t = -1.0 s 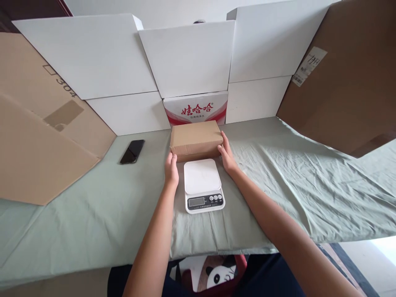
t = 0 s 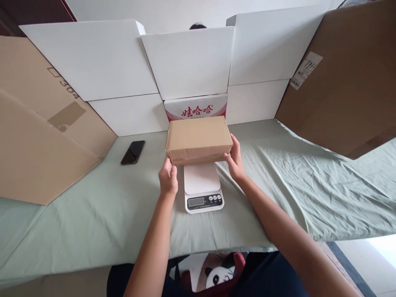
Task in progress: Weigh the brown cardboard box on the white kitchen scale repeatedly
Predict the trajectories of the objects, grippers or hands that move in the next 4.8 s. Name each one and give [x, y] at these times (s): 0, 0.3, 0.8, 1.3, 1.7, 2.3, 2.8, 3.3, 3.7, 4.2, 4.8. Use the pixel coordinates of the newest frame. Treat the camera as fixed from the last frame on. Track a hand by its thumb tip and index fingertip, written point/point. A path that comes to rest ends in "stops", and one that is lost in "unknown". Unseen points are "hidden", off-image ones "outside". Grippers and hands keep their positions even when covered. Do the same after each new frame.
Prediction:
small brown cardboard box: [199, 140] [204, 156] [203, 161] [203, 162] [203, 162] [203, 162] [203, 134] [200, 142] stops
left hand: [174, 166]/[177, 155] [173, 191]/[176, 171] [172, 197]/[173, 176] [162, 197]/[161, 176] [161, 197]/[161, 176] [168, 197]/[173, 177] [169, 155]/[177, 146] [169, 153]/[175, 148] [149, 156]/[157, 148] [156, 155]/[164, 148] unknown
right hand: [224, 153]/[229, 135] [232, 172]/[237, 152] [230, 176]/[235, 157] [238, 171]/[243, 152] [239, 176]/[239, 154] [236, 176]/[235, 154] [229, 148]/[232, 130] [221, 148]/[226, 133] [233, 144]/[239, 133] [229, 145]/[230, 136] [228, 146]/[226, 138]

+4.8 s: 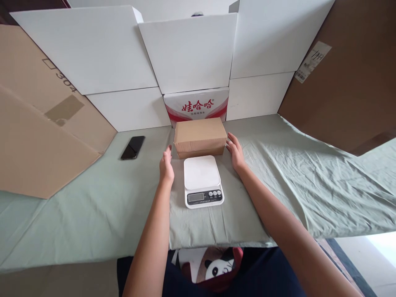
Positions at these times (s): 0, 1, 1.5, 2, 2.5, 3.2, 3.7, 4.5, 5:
small brown cardboard box: [200, 137] [200, 137] [199, 137] [199, 137] [200, 129] [204, 157] [202, 158] [203, 158] [200, 129]
right hand: [229, 141]/[227, 133] [224, 144]/[225, 131] [223, 145]/[224, 131] [222, 146]/[224, 130] [226, 151]/[236, 127] [233, 178]/[240, 153] [233, 177]/[240, 152] [236, 174]/[237, 151] [225, 148]/[233, 125]

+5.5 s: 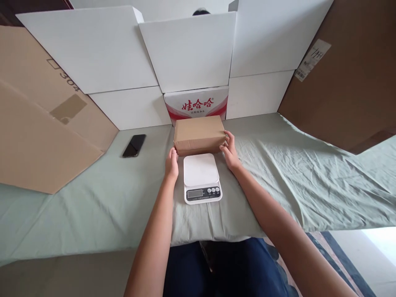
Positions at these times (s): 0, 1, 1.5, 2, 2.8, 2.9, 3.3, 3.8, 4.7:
small brown cardboard box: [199, 135] [198, 131] [200, 151] [201, 156] [201, 156] [201, 156] [200, 156] [195, 131] [196, 137]
left hand: [172, 146]/[177, 143] [170, 150]/[174, 141] [163, 186]/[168, 166] [163, 188]/[169, 169] [161, 188]/[167, 167] [162, 188]/[167, 167] [166, 188]/[170, 168] [165, 145]/[172, 141] [159, 149]/[169, 142]
right hand: [220, 144]/[224, 131] [220, 147]/[225, 128] [227, 173]/[231, 148] [229, 173]/[232, 151] [230, 172]/[231, 152] [230, 172]/[232, 151] [224, 174]/[236, 146] [213, 145]/[220, 127] [217, 146]/[225, 128]

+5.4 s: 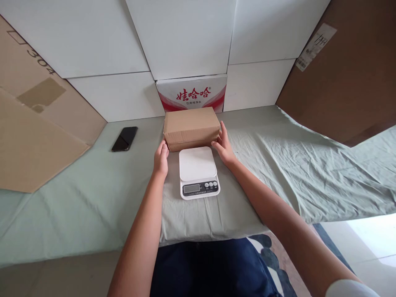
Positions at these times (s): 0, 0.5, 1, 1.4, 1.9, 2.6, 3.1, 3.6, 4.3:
small brown cardboard box: [192, 129] [194, 123] [199, 148] [198, 148] [197, 148] [195, 126] [195, 127] [193, 126] [197, 148]
left hand: [164, 142]/[169, 136] [160, 154]/[163, 137] [158, 186]/[164, 165] [159, 184]/[161, 164] [156, 185]/[155, 163] [166, 137]/[171, 133] [162, 139]/[168, 135] [165, 138]/[171, 135] [155, 187]/[165, 168]
right hand: [211, 142]/[221, 120] [223, 148]/[232, 120] [228, 174]/[237, 147] [228, 172]/[238, 145] [230, 170]/[240, 143] [217, 133]/[220, 119] [217, 136]/[223, 121] [213, 139]/[221, 119] [226, 171]/[236, 145]

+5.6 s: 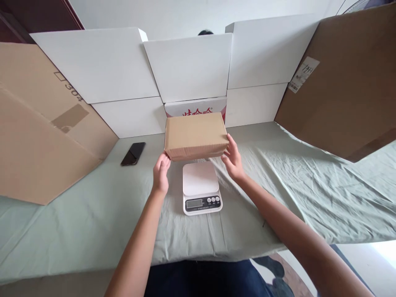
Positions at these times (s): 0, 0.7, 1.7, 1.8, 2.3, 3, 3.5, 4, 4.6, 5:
small brown cardboard box: [196, 136] [194, 146] [200, 158] [200, 164] [199, 164] [199, 165] [198, 151] [197, 146] [197, 145] [197, 151]
left hand: [162, 162]/[168, 150] [152, 158]/[159, 151] [154, 193]/[166, 172] [155, 204]/[166, 181] [155, 205]/[164, 181] [141, 203]/[156, 178] [153, 181]/[166, 164] [163, 159]/[171, 152] [169, 160]/[176, 153] [158, 182]/[166, 165]
right hand: [222, 156]/[227, 136] [224, 151]/[229, 136] [228, 179]/[234, 154] [230, 187]/[237, 162] [230, 185]/[235, 160] [241, 173]/[241, 152] [230, 166]/[229, 142] [222, 151]/[224, 136] [219, 152]/[220, 137] [229, 166]/[231, 141]

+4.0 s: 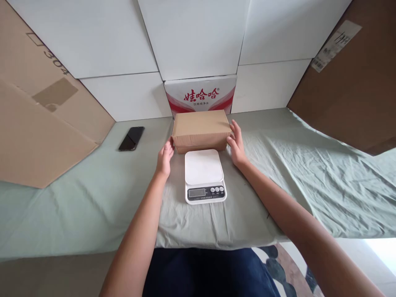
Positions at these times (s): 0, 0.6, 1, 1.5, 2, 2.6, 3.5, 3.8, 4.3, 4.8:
small brown cardboard box: [201, 131] [201, 130] [202, 137] [204, 151] [204, 151] [202, 151] [200, 131] [200, 131] [200, 130] [201, 126]
left hand: [163, 144]/[172, 137] [169, 145]/[177, 138] [158, 169]/[167, 151] [161, 191]/[168, 169] [120, 190]/[132, 167] [156, 186]/[167, 165] [152, 141]/[161, 133] [157, 141]/[165, 135] [169, 143]/[175, 138] [162, 161]/[168, 143]
right hand: [229, 137]/[232, 120] [226, 139]/[227, 122] [238, 154]/[242, 126] [241, 171]/[243, 144] [284, 143]/[290, 127] [244, 170]/[243, 142] [241, 131]/[246, 118] [236, 133]/[237, 121] [227, 137]/[227, 122] [234, 152]/[241, 124]

